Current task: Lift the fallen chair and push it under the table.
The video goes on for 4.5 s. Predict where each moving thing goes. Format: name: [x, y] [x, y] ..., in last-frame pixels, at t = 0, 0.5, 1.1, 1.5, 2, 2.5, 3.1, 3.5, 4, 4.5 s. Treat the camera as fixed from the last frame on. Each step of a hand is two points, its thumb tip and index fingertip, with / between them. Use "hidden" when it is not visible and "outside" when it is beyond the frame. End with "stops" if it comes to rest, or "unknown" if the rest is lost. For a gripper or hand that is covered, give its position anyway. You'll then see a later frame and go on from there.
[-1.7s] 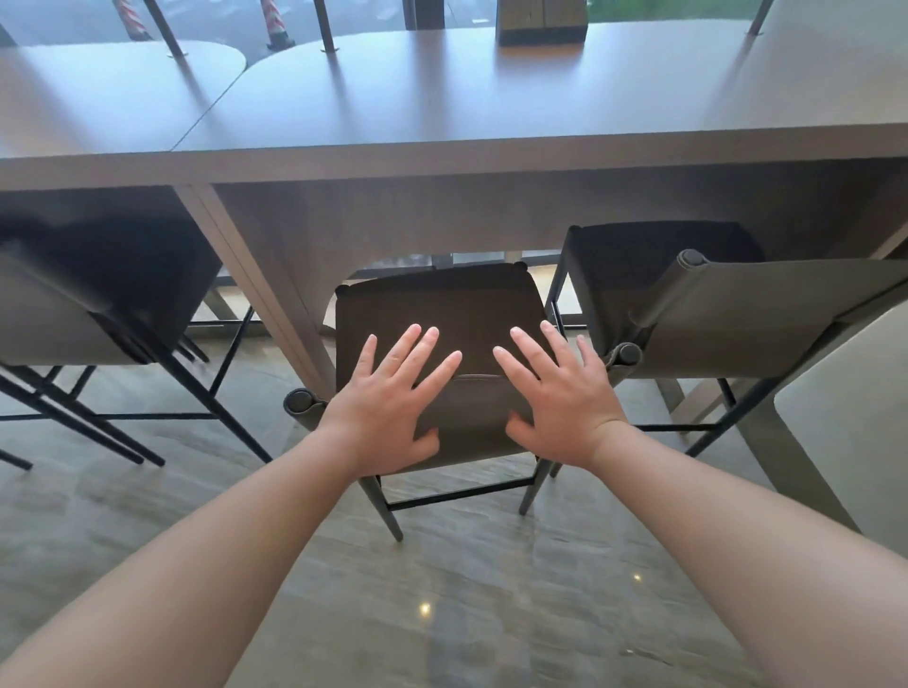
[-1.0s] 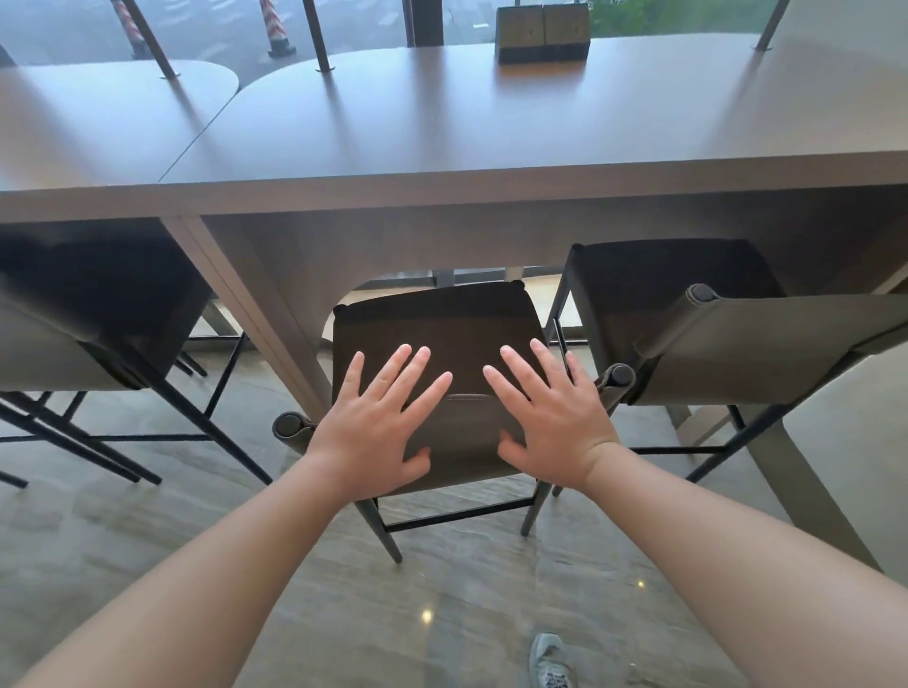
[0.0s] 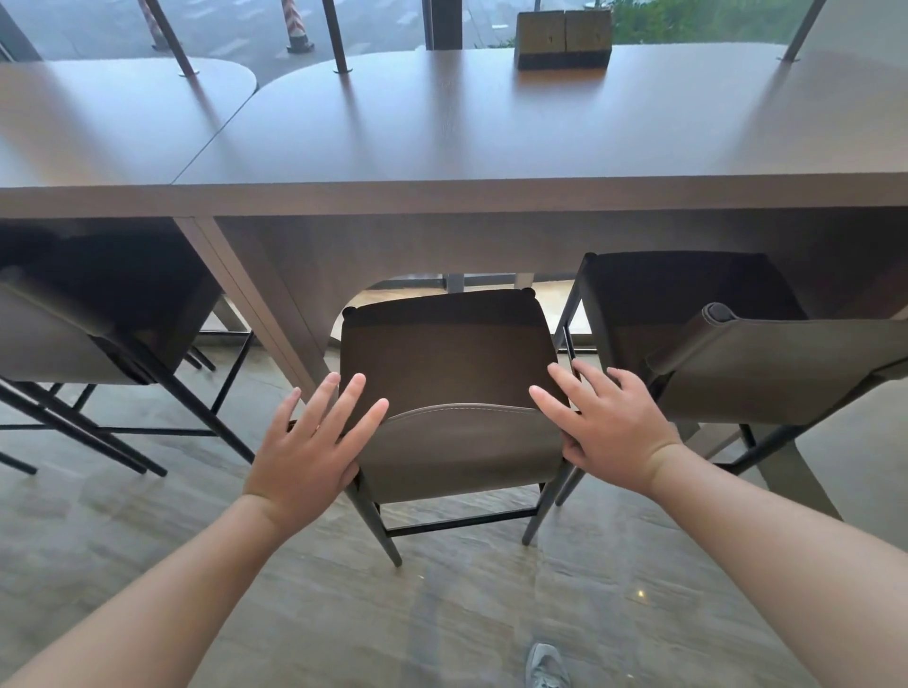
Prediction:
brown leather bar chair with black legs: [454, 406] [482, 390] [497, 368] [485, 355] [477, 344] [470, 335] [469, 326] [466, 328] [462, 322] [468, 317]
left hand: [352, 443]/[372, 393] [391, 420]/[411, 372] [420, 371]/[420, 344] [407, 359]/[407, 323] [390, 349]/[385, 310] [382, 339]/[376, 300] [383, 329]/[382, 282] [390, 350]/[399, 292] [390, 360]/[394, 296] [392, 358]/[393, 296]
right hand: [572, 433]/[543, 390] [595, 431]/[573, 381] [603, 400]/[590, 356] [585, 384]/[573, 345] [566, 371]/[551, 333] [552, 363]/[540, 322] [549, 351]/[538, 310] [549, 355]/[540, 313] [546, 347]/[533, 304] [548, 348]/[533, 304]

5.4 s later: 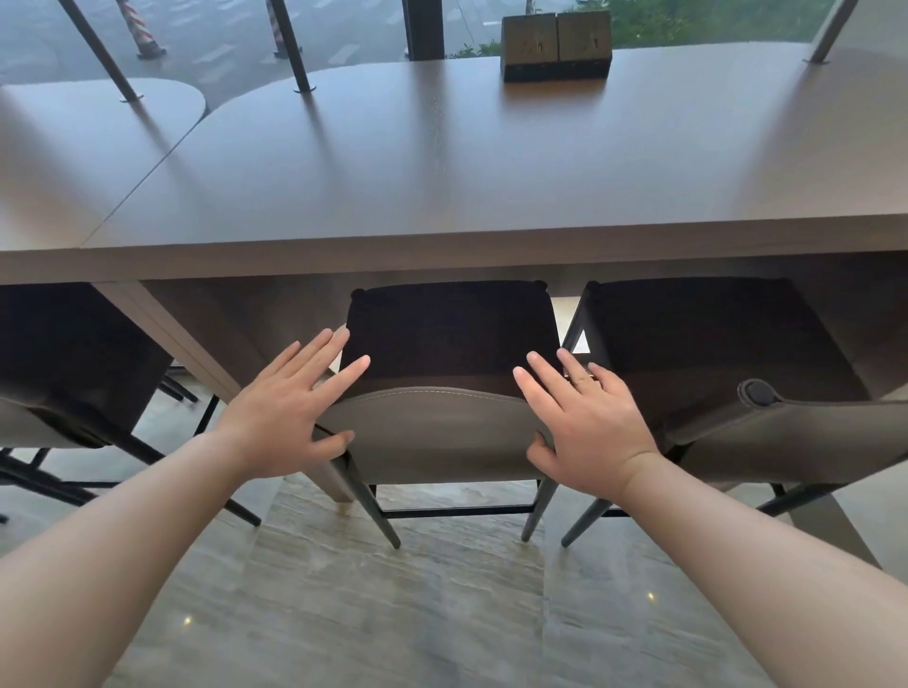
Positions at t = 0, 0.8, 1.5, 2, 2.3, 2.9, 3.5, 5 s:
brown leather bar chair with black legs: [447, 397] [436, 397] [445, 403] [462, 414] [472, 420] [466, 365] [466, 365] hidden
left hand: [355, 429]/[363, 351] [338, 428]/[353, 354] [367, 414]/[348, 330] [372, 467]/[350, 376] [385, 458]/[361, 366] outside unknown
right hand: [545, 434]/[527, 375] [525, 426]/[514, 375] [535, 441]/[526, 374] [545, 448]/[526, 382] [534, 451]/[518, 381] [215, 536]/[209, 478] unknown

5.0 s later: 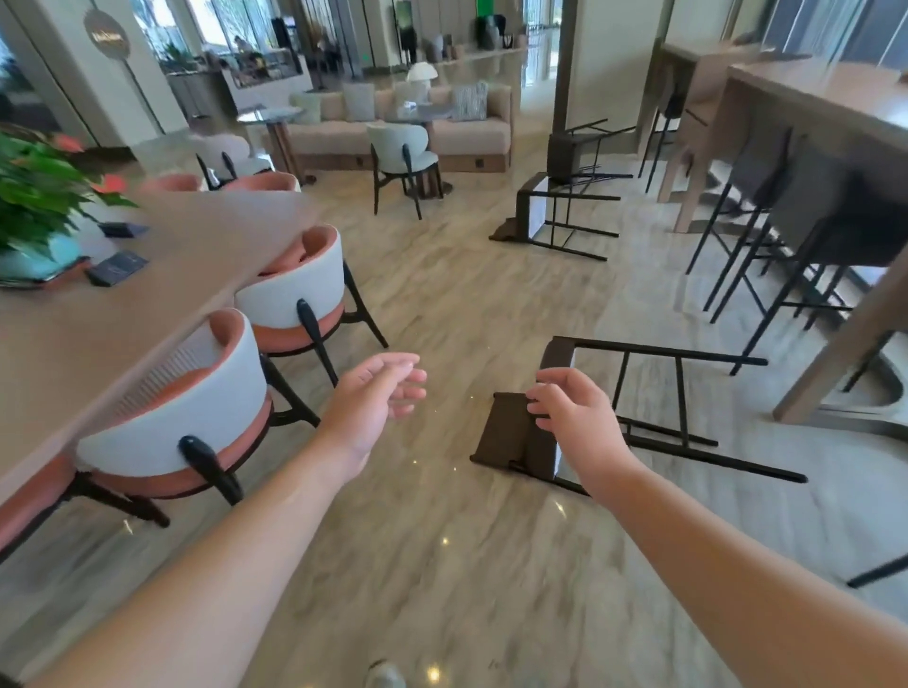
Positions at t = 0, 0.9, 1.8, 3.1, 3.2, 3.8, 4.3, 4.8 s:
left hand: [400, 365]/[419, 362] [331, 229]/[341, 227] [441, 151]/[449, 153] [496, 173]/[502, 177] [498, 185]/[502, 186] [514, 305]/[518, 304] [503, 388]/[511, 393] [486, 420]/[505, 421]
right hand: [539, 389]/[531, 378] [406, 238]/[403, 234] [484, 166]/[483, 162] [499, 188]/[502, 186] [499, 195]/[501, 193] [510, 314]/[514, 314] [499, 398]/[507, 403] [485, 427]/[498, 430]

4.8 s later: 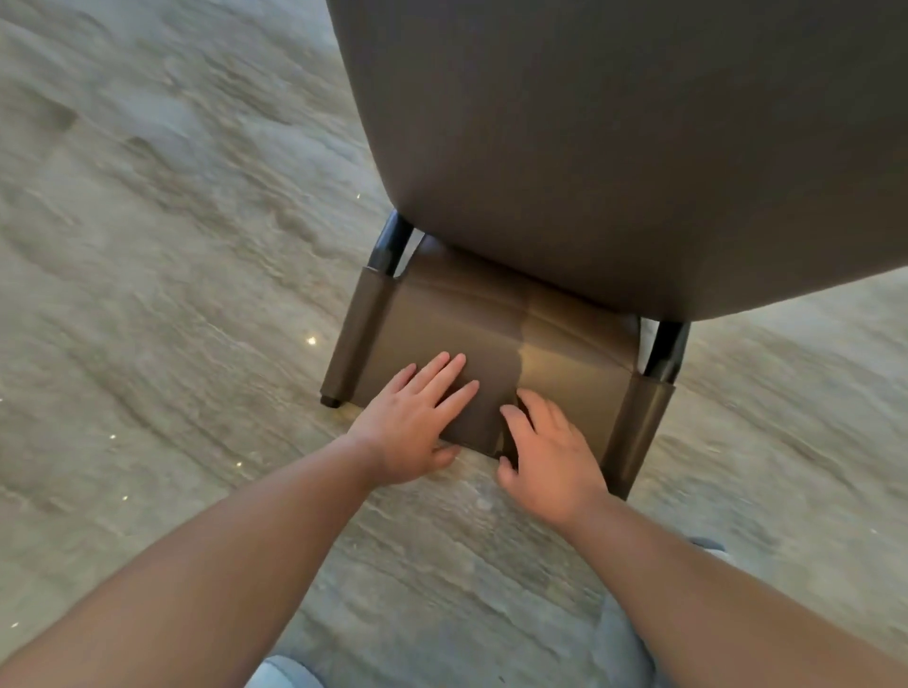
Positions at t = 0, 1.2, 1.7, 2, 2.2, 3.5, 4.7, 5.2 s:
brown leather bar chair with black legs: [567, 206] [571, 205] outside outside hidden hidden hidden hidden
left hand: [461, 446]/[472, 376] [440, 426]/[498, 378] [461, 344]/[584, 223] outside unknown
right hand: [500, 455]/[502, 404] [516, 461]/[513, 382] [632, 416]/[617, 259] outside unknown

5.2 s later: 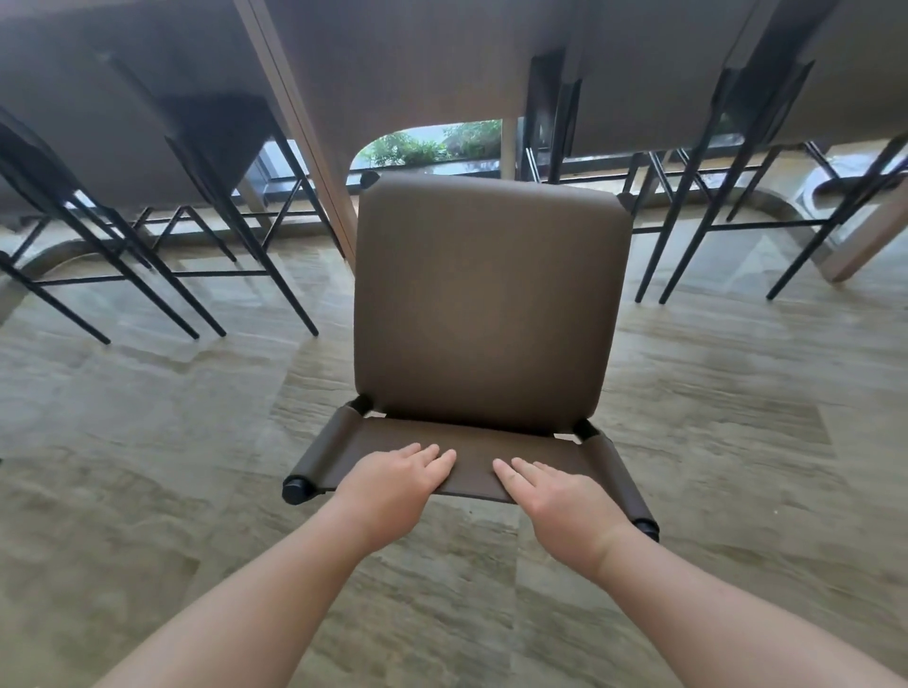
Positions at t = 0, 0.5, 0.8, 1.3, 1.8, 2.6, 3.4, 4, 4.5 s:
brown leather bar chair with black legs: [485, 333] [467, 359] [464, 375] [452, 427] [434, 472] [433, 549] [434, 526] [428, 395] [432, 312]
left hand: [415, 474]/[455, 436] [402, 513]/[443, 479] [398, 539]/[443, 503] [381, 616]/[439, 575] outside/[406, 650] outside outside/[428, 642] [419, 550]/[423, 424] [423, 404]/[435, 302]
right hand: [540, 498]/[493, 451] [527, 534]/[483, 488] [534, 563]/[483, 516] [524, 650]/[460, 589] outside/[431, 673] outside outside/[467, 648] [495, 535]/[478, 434] [485, 382]/[480, 298]

